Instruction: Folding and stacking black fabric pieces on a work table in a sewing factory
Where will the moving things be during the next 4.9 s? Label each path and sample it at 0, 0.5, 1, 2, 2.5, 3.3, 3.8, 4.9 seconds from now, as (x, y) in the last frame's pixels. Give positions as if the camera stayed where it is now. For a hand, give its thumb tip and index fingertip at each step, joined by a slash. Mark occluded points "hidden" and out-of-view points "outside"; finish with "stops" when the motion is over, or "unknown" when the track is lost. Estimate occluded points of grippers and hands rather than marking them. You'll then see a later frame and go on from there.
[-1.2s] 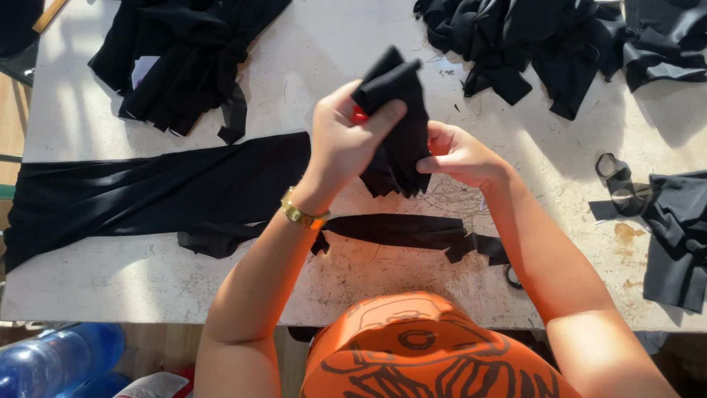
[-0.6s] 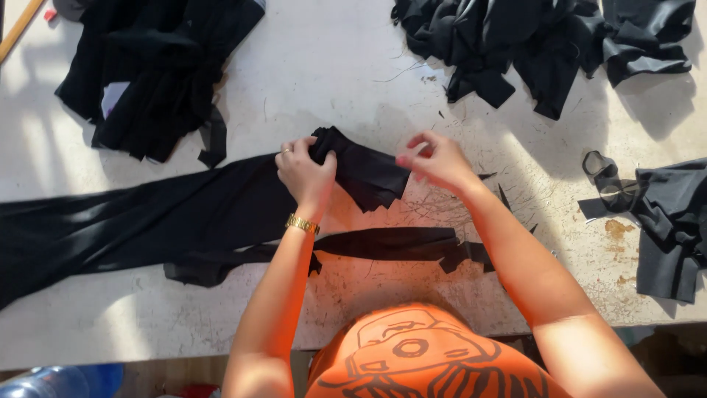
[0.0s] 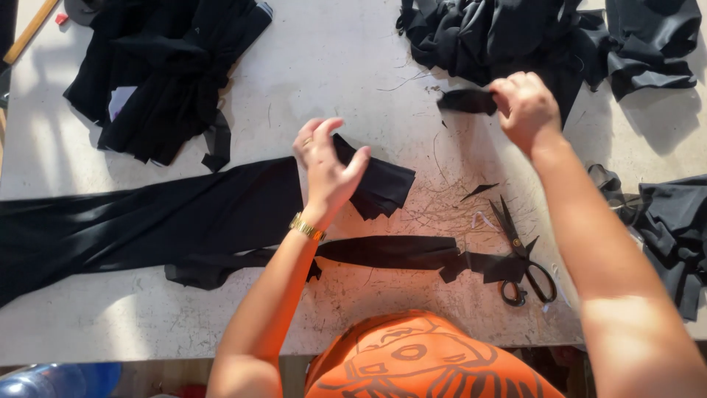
stack of black fabric pieces: (378, 184) (378, 184) (378, 184) (348, 192) (356, 249) (368, 307) (379, 281) (393, 261)
small black fabric piece: (468, 102) (443, 168) (362, 166) hidden hidden hidden hidden hidden
long black fabric strip: (403, 252) (403, 252) (403, 252) (403, 252) (403, 252) (424, 251) (429, 254) (447, 234)
black fabric strip with a wide end: (215, 268) (215, 268) (215, 268) (215, 268) (215, 268) (215, 268) (215, 268) (257, 286)
left hand: (366, 151)/(342, 123) (471, 156)/(464, 142) (326, 125)/(318, 129) (355, 162)/(325, 182) (381, 203)/(371, 207) (391, 267)/(341, 240) (392, 267)/(353, 232) (408, 231)/(401, 220)
right hand: (501, 97)/(493, 89) (478, 172)/(487, 98) (402, 181)/(401, 164) (366, 174)/(376, 148) (386, 231)/(382, 202) (442, 263)/(450, 238) (454, 257)/(453, 250) (397, 239)/(399, 225)

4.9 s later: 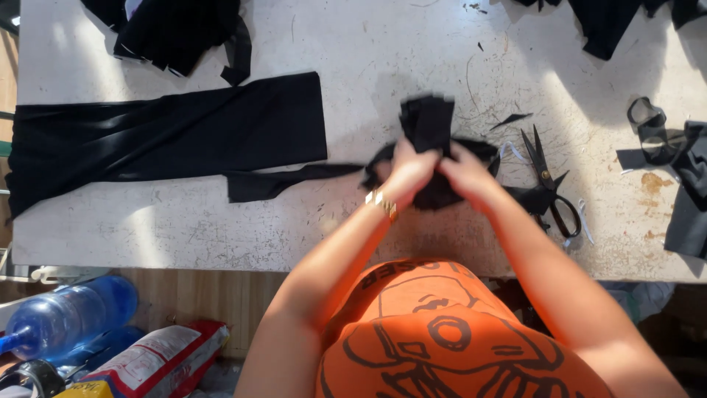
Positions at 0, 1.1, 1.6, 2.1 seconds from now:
stack of black fabric pieces: (430, 146) (494, 34) (467, 18) (417, 95)
long black fabric strip: (477, 155) (526, 140) (518, 159) (518, 159)
black fabric strip with a wide end: (282, 180) hidden hidden (342, 140)
left hand: (436, 150)/(428, 143) (524, 34)/(488, 40) (478, 11)/(461, 13) (426, 89)/(399, 92)
right hand: (423, 157)/(426, 147) (497, 41)/(490, 37) (478, 32)/(458, 7) (463, 100)/(467, 77)

